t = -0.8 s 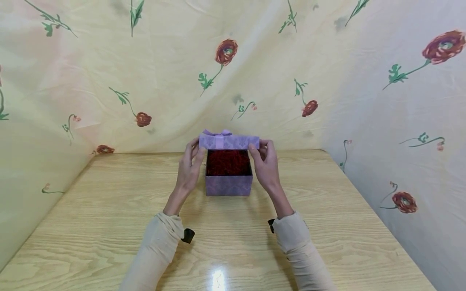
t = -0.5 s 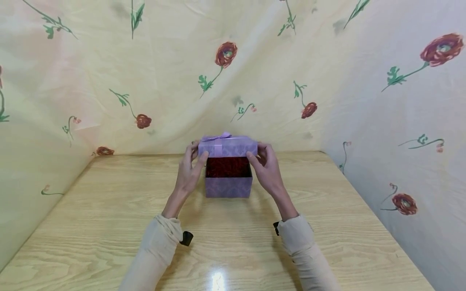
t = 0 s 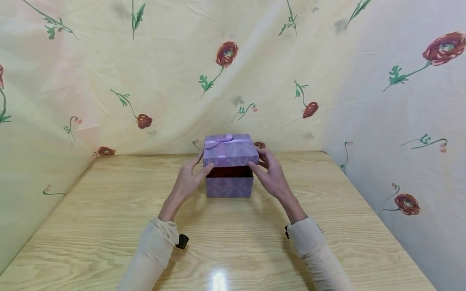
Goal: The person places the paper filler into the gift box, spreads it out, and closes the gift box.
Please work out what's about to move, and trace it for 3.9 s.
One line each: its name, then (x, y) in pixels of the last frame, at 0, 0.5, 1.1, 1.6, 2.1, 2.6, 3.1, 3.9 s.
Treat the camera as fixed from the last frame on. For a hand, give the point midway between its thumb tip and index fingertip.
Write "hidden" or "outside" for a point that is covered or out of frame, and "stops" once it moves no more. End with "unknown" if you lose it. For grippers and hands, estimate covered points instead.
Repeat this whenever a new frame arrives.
purple gift box lid with ribbon bow: (230, 149) (231, 154) (231, 157) (230, 158) (230, 159) (230, 161) stops
left hand: (216, 154) (217, 161) (218, 166) (218, 166) (218, 168) (218, 169) stops
right hand: (259, 156) (258, 163) (258, 169) (256, 168) (256, 168) (256, 169) stops

